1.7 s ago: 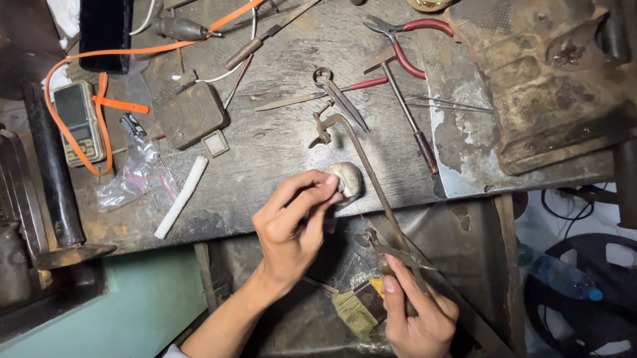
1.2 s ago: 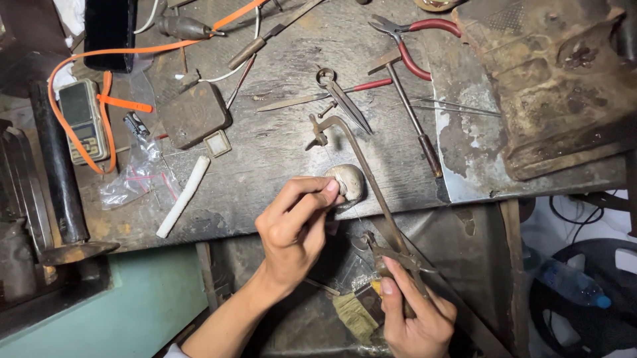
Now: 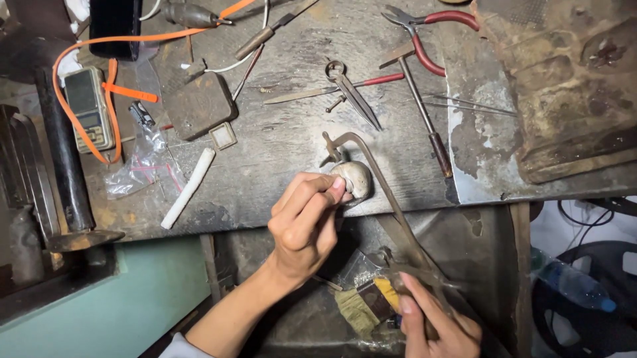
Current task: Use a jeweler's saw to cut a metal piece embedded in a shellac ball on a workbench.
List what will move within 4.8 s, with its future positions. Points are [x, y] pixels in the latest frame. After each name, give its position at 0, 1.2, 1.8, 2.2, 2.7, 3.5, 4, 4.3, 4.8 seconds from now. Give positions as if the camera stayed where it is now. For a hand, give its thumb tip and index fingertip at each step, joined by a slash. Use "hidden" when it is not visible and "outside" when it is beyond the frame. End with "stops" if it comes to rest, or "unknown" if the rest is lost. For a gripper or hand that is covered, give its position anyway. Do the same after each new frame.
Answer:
jeweler's saw: [400, 218] [385, 192] [445, 225] [476, 207] [468, 203] [398, 206] [397, 191] [398, 194] [403, 208]
left hand: [338, 191]/[338, 193] [340, 193]/[340, 193] [339, 188]/[339, 193] [340, 190]/[344, 173] [340, 190]/[343, 176] [341, 193]/[339, 191] stops
right hand: [409, 293]/[406, 278] [390, 268]/[393, 247] [427, 311]/[430, 293] [444, 278]/[448, 262] [440, 276]/[448, 261] [398, 284]/[400, 267] [400, 274]/[401, 251] [398, 276]/[401, 253] [404, 291]/[405, 271]

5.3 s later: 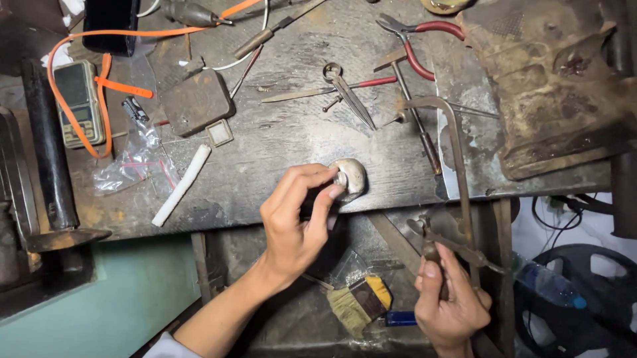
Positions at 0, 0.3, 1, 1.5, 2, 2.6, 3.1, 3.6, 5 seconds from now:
jeweler's saw: [464, 194] [464, 192] [473, 188] [470, 187] [466, 189] [423, 191] [399, 192] [400, 200] [396, 187]
small silver ring: [340, 179] [339, 180] [326, 188] [324, 186] [330, 185] [338, 184] stops
left hand: [335, 185]/[333, 175] [334, 185]/[336, 173] [331, 191]/[333, 180] [335, 191]/[322, 160] [339, 190]/[330, 167] [344, 190]/[342, 178] [343, 189]/[339, 187] stops
right hand: [432, 261]/[440, 247] [433, 258]/[442, 246] [437, 257]/[449, 243] [435, 257]/[446, 243] [433, 258]/[444, 244] [402, 272]/[410, 251] [385, 264]/[389, 248] [387, 268]/[390, 255] [385, 268]/[388, 248]

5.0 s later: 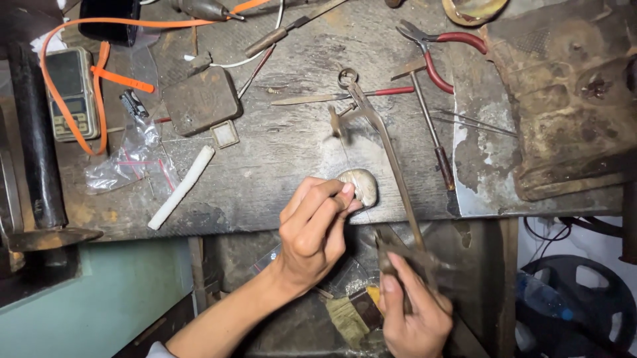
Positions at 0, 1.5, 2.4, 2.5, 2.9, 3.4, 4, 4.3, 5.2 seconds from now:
jeweler's saw: [403, 194] [468, 216] [465, 218] [463, 217] [471, 225] [364, 238] [416, 226] [383, 239] [472, 220]
small silver ring: [353, 192] [358, 200] [286, 204] [293, 206] [293, 206] [293, 206] [293, 206] [293, 206] [345, 194]
white wax candle: [183, 188] [183, 188] [183, 188] [183, 188] [183, 184] [305, 260] [271, 222] [298, 252] [184, 188]
left hand: [354, 195]/[349, 198] [357, 202]/[354, 189] [306, 199]/[301, 172] [303, 201]/[295, 170] [187, 184]/[182, 175] [295, 263]/[315, 243] [256, 228]/[269, 202] [287, 247]/[306, 233] [344, 197]/[344, 184]
right hand: [390, 277]/[393, 257] [423, 292]/[432, 274] [422, 301]/[431, 283] [421, 300]/[431, 283] [405, 311]/[437, 275] [365, 309]/[377, 298] [385, 311]/[407, 284] [371, 305]/[390, 293] [419, 310]/[445, 278]

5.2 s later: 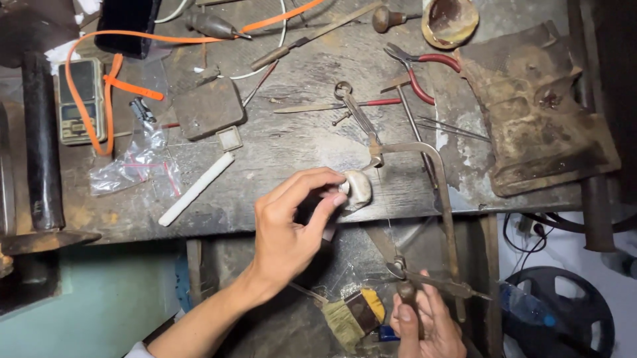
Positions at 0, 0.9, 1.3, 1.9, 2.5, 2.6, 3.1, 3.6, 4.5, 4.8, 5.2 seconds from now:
jeweler's saw: [448, 221] [385, 208] [382, 206] [380, 213] [381, 217] [378, 208] [380, 208] [375, 204] [379, 211] [376, 205] [374, 197]
left hand: [340, 193]/[340, 182] [343, 200]/[338, 195] stops
right hand: [406, 303]/[427, 275] [383, 279]/[384, 264] [378, 276]/[380, 261] [379, 280]/[380, 268] [378, 287]/[377, 272] [374, 280]/[375, 262] [378, 279]/[379, 262] [374, 277]/[375, 259] [378, 281]/[378, 266] [376, 277]/[378, 260] [370, 272]/[372, 253]

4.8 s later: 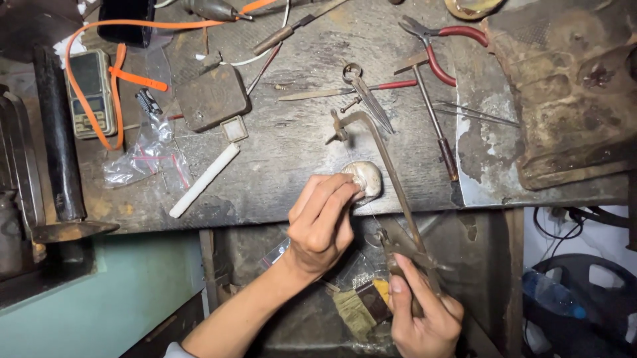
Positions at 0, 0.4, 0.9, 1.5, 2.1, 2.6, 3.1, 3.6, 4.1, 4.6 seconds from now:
jeweler's saw: [401, 197] [399, 187] [400, 189] [401, 193] [404, 195] [406, 208] [403, 201] [401, 195] [407, 210] [398, 191]
right hand: [398, 275]/[401, 257] [392, 270]/[396, 249] [393, 271]/[397, 252] [396, 274]/[400, 256] [398, 279]/[401, 259] [399, 285]/[402, 268] [397, 281]/[401, 261] [397, 279]/[397, 257] [405, 290]/[408, 272] [396, 276]/[398, 253]

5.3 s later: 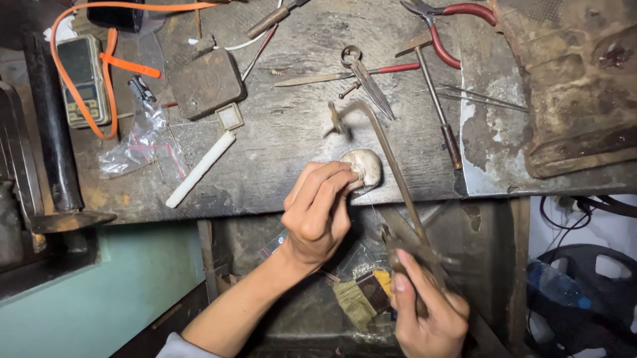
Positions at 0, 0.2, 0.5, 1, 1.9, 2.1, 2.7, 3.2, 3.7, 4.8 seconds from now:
jeweler's saw: [404, 189] [404, 189] [408, 195] [418, 206] [491, 186] [487, 183] [493, 186] [494, 188] [494, 189] [487, 189]
left hand: [351, 176]/[353, 177] [351, 176]/[354, 176] [351, 176]/[353, 177] [346, 177]/[354, 174] [351, 177]/[350, 175] [353, 176]/[351, 170] [355, 180]/[335, 144] [357, 181]/[337, 146] [363, 185]/[359, 176] [361, 183]/[340, 146]
right hand: [401, 274]/[403, 253] [401, 273]/[403, 252] [403, 277]/[408, 257] [423, 291]/[425, 272] [445, 259]/[459, 244] stops

